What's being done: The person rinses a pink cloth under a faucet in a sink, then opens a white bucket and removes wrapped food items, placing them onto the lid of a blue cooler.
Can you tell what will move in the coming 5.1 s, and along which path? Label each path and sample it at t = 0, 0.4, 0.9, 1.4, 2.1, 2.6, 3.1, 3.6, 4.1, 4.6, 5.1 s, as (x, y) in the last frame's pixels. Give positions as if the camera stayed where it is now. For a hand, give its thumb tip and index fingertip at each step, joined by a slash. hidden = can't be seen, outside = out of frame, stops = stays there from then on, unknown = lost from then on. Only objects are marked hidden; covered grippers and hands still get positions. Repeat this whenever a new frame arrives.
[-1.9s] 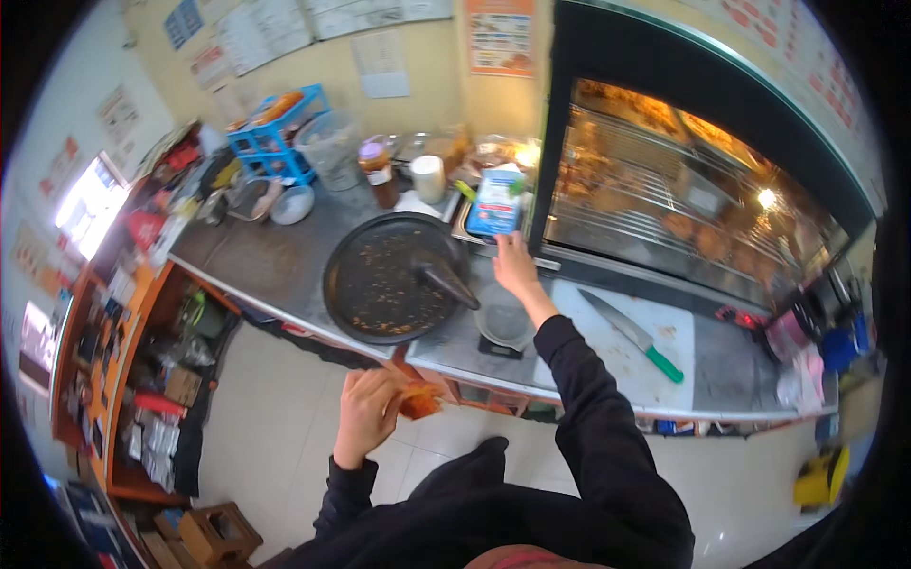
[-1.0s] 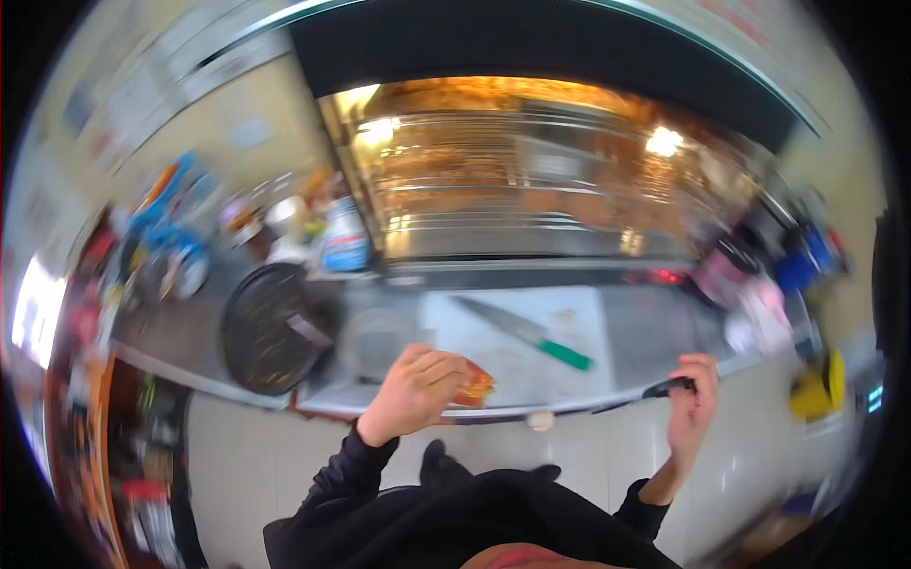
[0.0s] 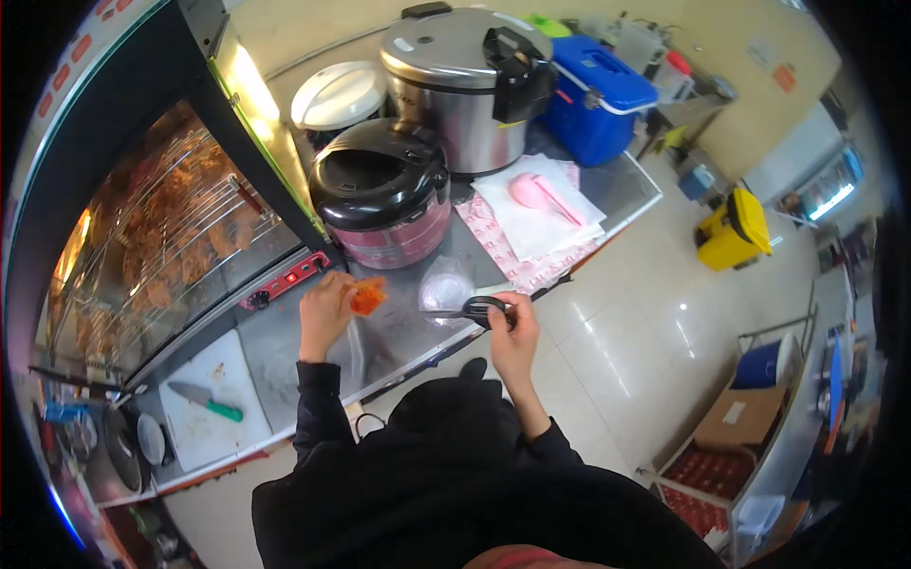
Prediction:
orange sauce packets: (367, 296) (340, 301) (376, 315) (381, 309) (340, 319) (363, 313) (389, 306) (389, 306) (389, 306) hidden hidden
black-handled scissors: (473, 312) (412, 296) (402, 313) (406, 318) (404, 320) (480, 308) (573, 290) hidden hidden hidden hidden
pink cloth: hidden hidden hidden hidden hidden hidden hidden hidden hidden (628, 49) (602, 56)
left hand: (352, 292)/(349, 285) (321, 300)/(316, 292) (362, 313)/(358, 309) (384, 321)/(379, 318) (383, 297)/(364, 302) (438, 261)/(397, 242) (656, 257)/(657, 235) (692, 154)/(691, 148) (679, 105)/(677, 103) (695, 117)/(693, 113) (683, 105)/(680, 101)
right hand: (494, 308)/(496, 298) (409, 331)/(400, 327) (419, 359)/(412, 353) (418, 365)/(409, 358) (422, 370)/(405, 360) (486, 348)/(475, 334) (660, 255)/(669, 239) (697, 198)/(703, 190) (719, 145)/(715, 146) (632, 51)/(624, 53) (606, 62)/(603, 58)

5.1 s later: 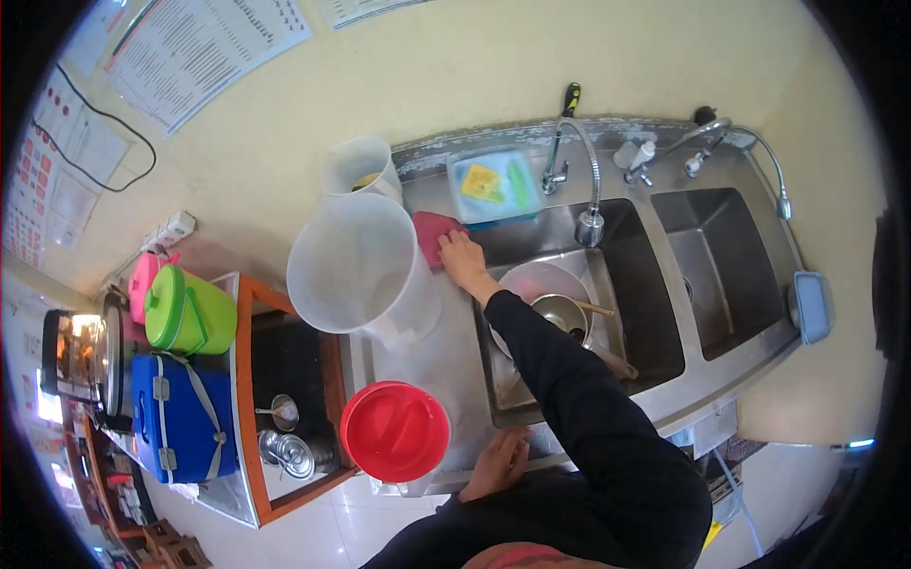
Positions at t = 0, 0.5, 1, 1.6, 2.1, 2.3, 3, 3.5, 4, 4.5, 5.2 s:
pink cloth: (434, 236) (553, 300) (571, 299) (561, 292) (553, 290) (553, 287) (570, 292) (555, 286) (566, 318) (570, 293) (548, 286)
left hand: (524, 448)/(527, 433) (522, 300)/(526, 293) (553, 180)/(548, 161) (559, 274)/(562, 282) (570, 256)/(567, 257) (558, 273)/(553, 273) (563, 272)/(551, 249) (527, 271)/(513, 273) (550, 271)/(558, 275) (560, 277)/(556, 258) (519, 261)/(525, 257)
right hand: (440, 252)/(441, 239) (569, 284)/(568, 275) (579, 296)/(579, 285) (568, 275)/(561, 261) (569, 263)/(566, 264) (575, 259)/(569, 262) (568, 275)/(564, 268) (573, 274)/(575, 274) (558, 272)/(553, 273) (557, 274)/(548, 269) (570, 268)/(576, 262)

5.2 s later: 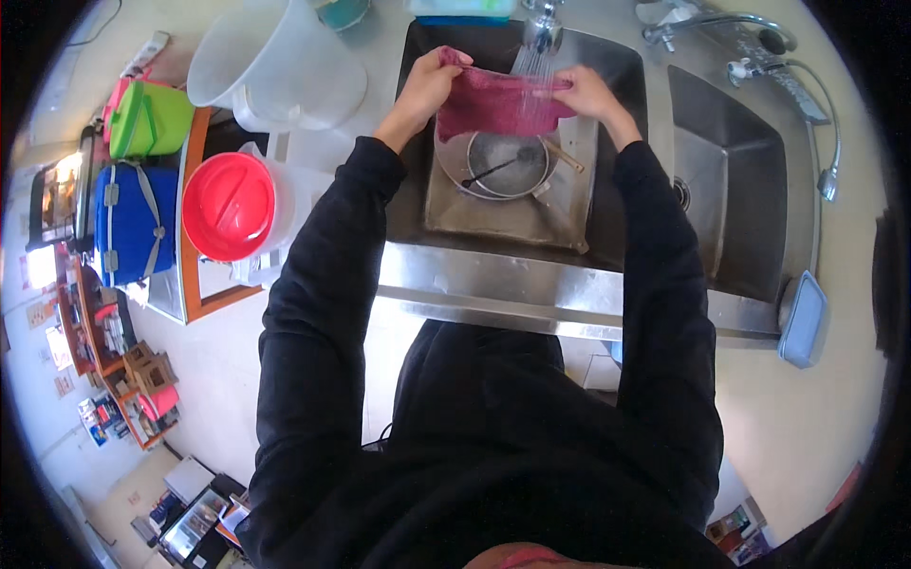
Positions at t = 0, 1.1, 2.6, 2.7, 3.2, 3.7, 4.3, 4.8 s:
pink cloth: (498, 105) (515, 130) (500, 157) (501, 161) (456, 69) (451, 23) (459, 16) (466, 8)
left hand: (461, 64)/(472, 63) (510, 100)/(517, 97) (517, 155)/(514, 154) (513, 156)/(509, 159) (409, 48)/(447, 51) (422, 78)/(441, 74) (444, 84)/(454, 78) (463, 49)/(468, 47)
right hand: (536, 98)/(551, 96) (538, 135)/(544, 113) (475, 187)/(477, 173) (472, 192)/(474, 177) (448, 93)/(479, 71) (463, 5)/outside outside outside

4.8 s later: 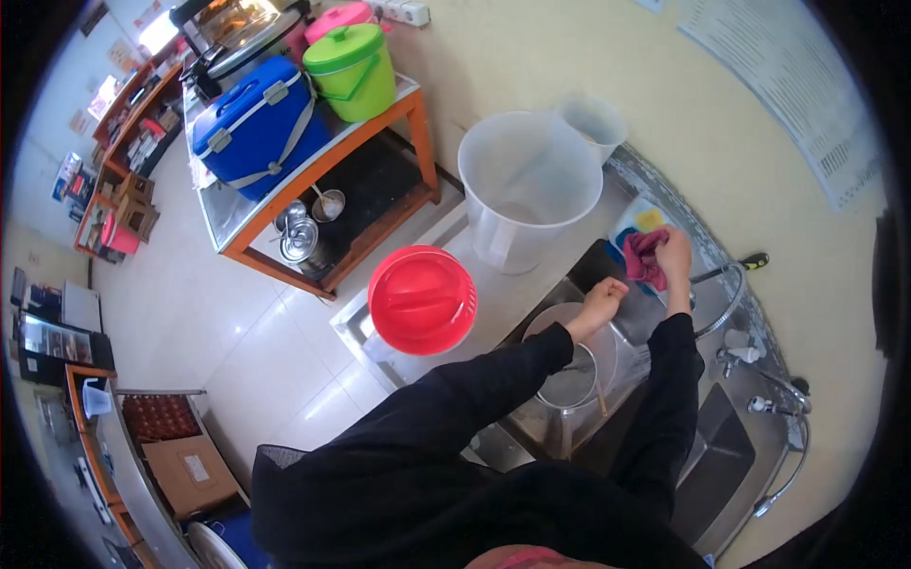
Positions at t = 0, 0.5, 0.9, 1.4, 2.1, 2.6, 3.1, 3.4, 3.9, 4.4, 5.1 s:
pink cloth: (643, 257) (645, 256) (672, 247) (680, 264) (606, 324) (573, 379) (569, 391) (605, 408) (588, 411) (587, 408) (586, 373)
left hand: (619, 289)/(622, 288) (610, 281)/(619, 280) (624, 261)/(633, 262) (653, 249)/(663, 253) (615, 321)/(621, 307) (564, 355)/(569, 344) (579, 379)/(575, 381) (601, 388)/(595, 401) (599, 393)/(598, 404) (612, 381)/(610, 393) (608, 344)/(605, 354)
right hand: (660, 236)/(656, 230) (667, 242)/(664, 238) (707, 227)/(706, 216) (716, 272)/(716, 255) (635, 328)/(640, 307) (604, 396)/(607, 396) (601, 385)/(597, 380) (603, 397)/(597, 393) (597, 401)/(587, 400) (615, 387)/(615, 380) (617, 343)/(610, 341)

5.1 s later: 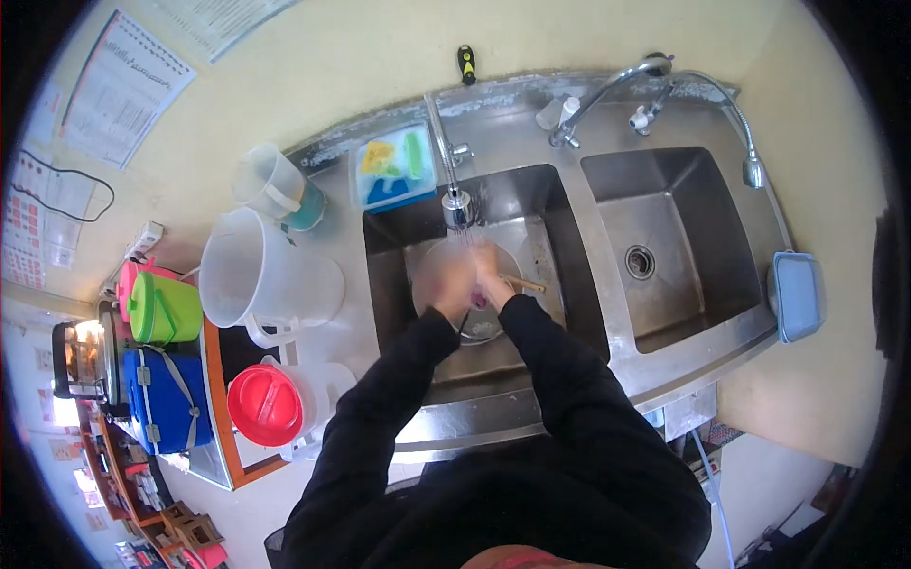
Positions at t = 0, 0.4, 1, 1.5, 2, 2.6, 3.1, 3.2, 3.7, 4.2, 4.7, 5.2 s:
pink cloth: (475, 289) (452, 289) (461, 279) (448, 288) (474, 313) (471, 288) (465, 275) (473, 275) (478, 287) (483, 281) (467, 280) (419, 230)
left hand: (461, 254)/(471, 261) (454, 258)/(464, 262) (456, 244)/(457, 247) (438, 268)/(449, 289) (455, 323)/(464, 353) (448, 271)/(459, 270) (426, 249)/(424, 238) (433, 269)/(427, 257) (467, 255)/(477, 256) (466, 259)/(478, 263) (453, 239)/(465, 239) (408, 197)/(404, 202)
right hand: (463, 246)/(461, 249) (459, 265)/(456, 274) (468, 275)/(458, 275) (441, 278)/(434, 275) (473, 266)/(468, 266) (462, 236)/(442, 239) (494, 261)/(497, 257) (485, 246)/(488, 249) (471, 252)/(471, 256) (470, 251)/(466, 258) (486, 250)/(489, 248) (389, 390)/(392, 376)

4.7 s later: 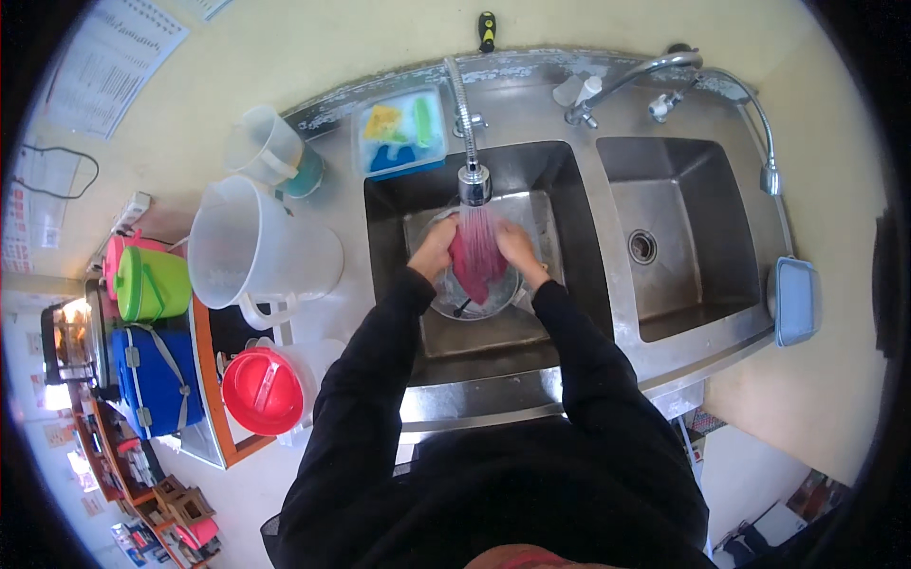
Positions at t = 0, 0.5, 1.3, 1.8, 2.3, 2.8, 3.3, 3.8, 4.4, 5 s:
pink cloth: (477, 256) (430, 202) (446, 277) (482, 234) (493, 233) (483, 252) (477, 256) (462, 248) (491, 241) (460, 237)
left hand: (465, 213)/(477, 214) (421, 167)/(416, 172) (437, 242)/(444, 229) (572, 439)/(567, 416) (490, 289)/(491, 278) (453, 230)/(447, 228) (480, 221)/(491, 227) (465, 230)/(472, 228) (486, 248)/(469, 209) (433, 232)/(432, 225)
right hand: (498, 227)/(500, 224) (402, 374)/(405, 359) (446, 245)/(443, 218) (476, 221)/(481, 216) (482, 223)/(481, 219) (506, 219)/(509, 223) (482, 221)/(480, 217) (469, 229)/(470, 232) (465, 211)/(463, 199) (492, 233)/(497, 228)

